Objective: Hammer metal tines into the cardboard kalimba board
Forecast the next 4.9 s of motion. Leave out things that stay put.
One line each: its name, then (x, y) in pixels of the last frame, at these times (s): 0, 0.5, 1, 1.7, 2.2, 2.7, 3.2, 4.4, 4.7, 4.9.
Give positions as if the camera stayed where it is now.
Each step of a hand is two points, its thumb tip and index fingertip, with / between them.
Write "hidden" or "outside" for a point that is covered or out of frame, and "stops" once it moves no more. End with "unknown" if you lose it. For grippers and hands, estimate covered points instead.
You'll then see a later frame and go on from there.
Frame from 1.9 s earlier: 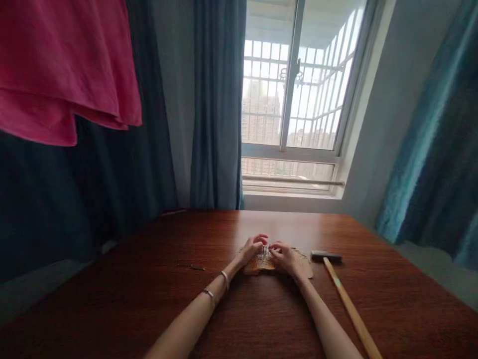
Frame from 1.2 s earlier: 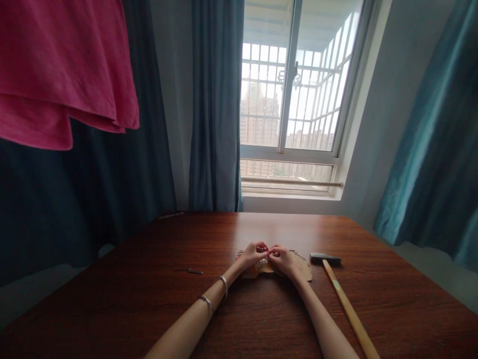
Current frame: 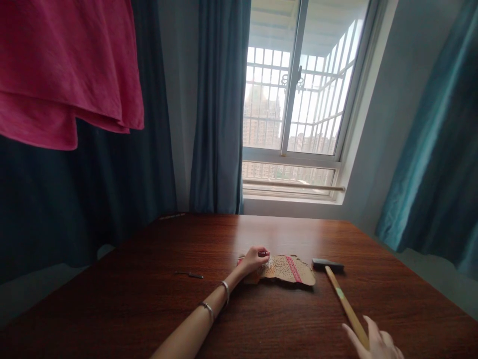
wooden-handled hammer: (343, 298) hidden hidden (291, 271) (289, 271) (291, 275) (291, 273) (290, 274) (287, 274) (286, 275)

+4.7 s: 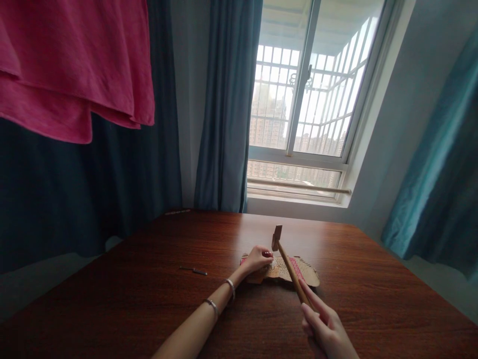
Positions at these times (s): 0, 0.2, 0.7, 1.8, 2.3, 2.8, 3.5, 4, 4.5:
wooden-handled hammer: (293, 275) (292, 277) (292, 274) (325, 286) (355, 299) (356, 301) (359, 305) stops
left hand: (272, 259)/(272, 260) (272, 260)/(273, 261) (272, 259)/(273, 261) (264, 240)/(271, 245) (259, 237)/(268, 244) (259, 237)/(268, 244) (260, 237)/(269, 245) (248, 234)/(249, 244) (200, 264)/(184, 273)
right hand: (304, 301)/(303, 283) (303, 301)/(300, 283) (302, 300)/(300, 283) (328, 308)/(332, 295) (370, 328)/(371, 322) (368, 332)/(367, 324) (287, 262)/(283, 264) (287, 263)/(283, 266) (292, 261)/(286, 260)

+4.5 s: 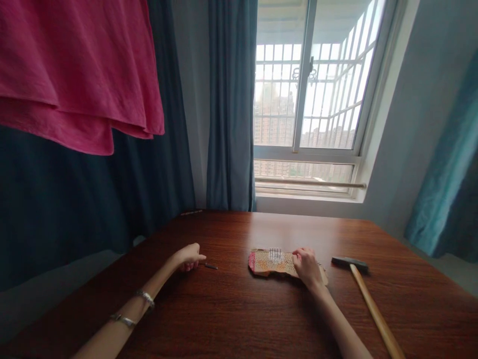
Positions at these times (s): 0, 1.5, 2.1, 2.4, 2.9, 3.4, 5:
small metal nail: (199, 261) (272, 254) (287, 244) (285, 250) (284, 253) stops
left hand: (210, 259)/(196, 266) (273, 256)/(271, 261) (263, 243)/(266, 233) (271, 232)/(277, 232) (269, 232)/(278, 235) (279, 245)/(281, 240) (281, 253)/(283, 253)
right hand: (298, 256)/(293, 256) (277, 255)/(271, 252) (289, 244)/(287, 243) (286, 248)/(285, 248) (285, 251)/(284, 251) (284, 253)/(282, 255) (348, 282)/(350, 274)

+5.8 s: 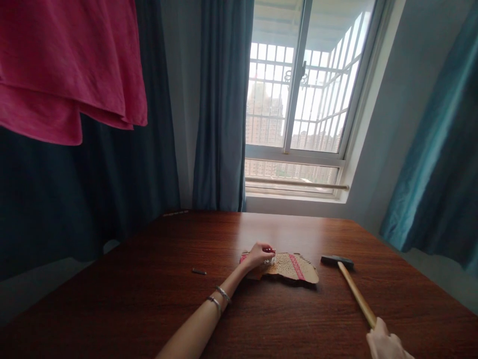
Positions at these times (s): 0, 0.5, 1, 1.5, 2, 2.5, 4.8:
wooden-handled hammer: (340, 285) (328, 276) (301, 277) (300, 279) (297, 272) (299, 278) (359, 294)
left hand: (273, 255)/(275, 255) (274, 255)/(275, 255) (274, 256)/(275, 256) (273, 257)/(275, 257) (273, 257)/(275, 257) (273, 257)/(274, 257) (253, 236)/(258, 239)

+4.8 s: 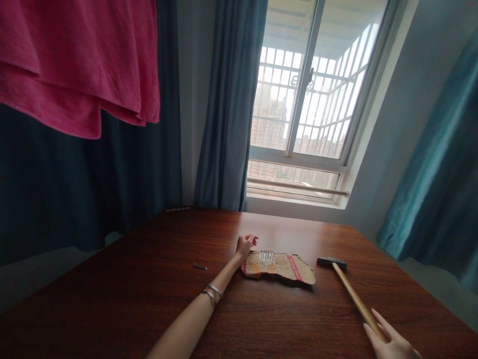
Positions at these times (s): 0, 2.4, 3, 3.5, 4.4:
small metal nail: (200, 266) (212, 259) (273, 290) (276, 275) (276, 254)
left hand: (254, 236)/(259, 239) (219, 258)/(212, 261) (276, 285)/(273, 290) (272, 269)/(271, 275) (274, 244)/(273, 247)

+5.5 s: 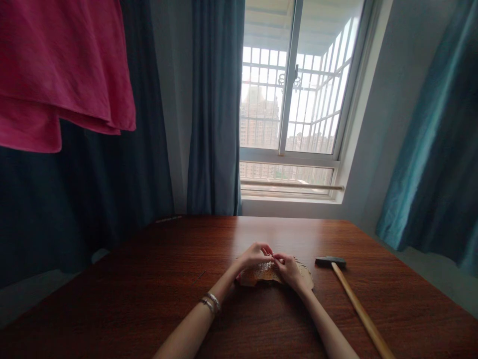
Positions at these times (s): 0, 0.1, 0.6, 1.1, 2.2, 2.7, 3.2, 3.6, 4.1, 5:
wooden-handled hammer: (353, 298) (353, 298) (353, 298) (353, 298) (353, 298) (351, 292) (349, 286) (315, 279) (307, 277) (301, 278)
right hand: (273, 259)/(269, 258) (273, 259)/(269, 259) (275, 260)/(270, 262) (275, 261)/(271, 264) (366, 316)/(366, 304) unknown

